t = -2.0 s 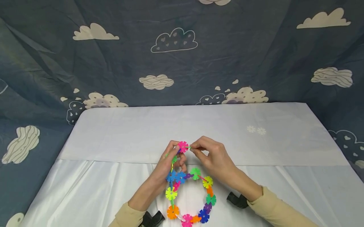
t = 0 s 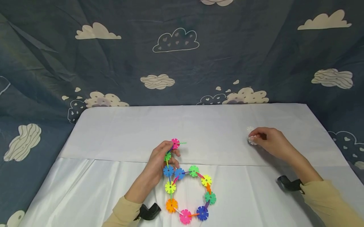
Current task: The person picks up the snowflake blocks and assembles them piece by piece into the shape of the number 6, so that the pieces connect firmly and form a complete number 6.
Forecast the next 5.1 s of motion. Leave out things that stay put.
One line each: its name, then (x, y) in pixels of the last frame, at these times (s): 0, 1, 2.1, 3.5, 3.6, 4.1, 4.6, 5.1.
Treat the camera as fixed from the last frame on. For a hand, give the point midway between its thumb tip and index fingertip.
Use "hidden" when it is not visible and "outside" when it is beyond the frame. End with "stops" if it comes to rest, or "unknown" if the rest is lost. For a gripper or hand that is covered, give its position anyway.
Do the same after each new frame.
multicolored snowflake block assembly: (180, 173) (181, 176) (183, 179) (184, 178) (184, 178) (184, 179) (182, 180) (181, 181)
white snowflake block: (252, 139) (195, 141) (192, 143) (191, 145) (191, 145) (192, 146) (192, 149) (192, 149)
white snowflake block: (250, 130) (250, 130) (250, 130) (250, 130) (251, 130) (248, 134) (225, 139) (206, 147)
right hand: (254, 138) (201, 139) (196, 142) (257, 127) (255, 127) (251, 132) (229, 139) (209, 148)

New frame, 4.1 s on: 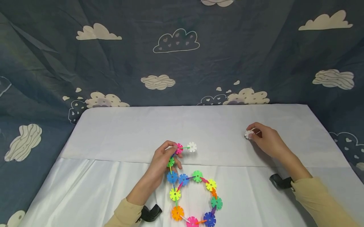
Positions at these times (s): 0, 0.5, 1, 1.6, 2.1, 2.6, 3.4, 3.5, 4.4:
white snowflake block: (249, 134) (225, 140) (206, 148) (202, 149) (201, 150) (200, 151) (201, 152) (202, 153) (204, 144)
right hand: (252, 133) (229, 140) (209, 148) (208, 151) (206, 154) (205, 155) (208, 154) (210, 160) (213, 175)

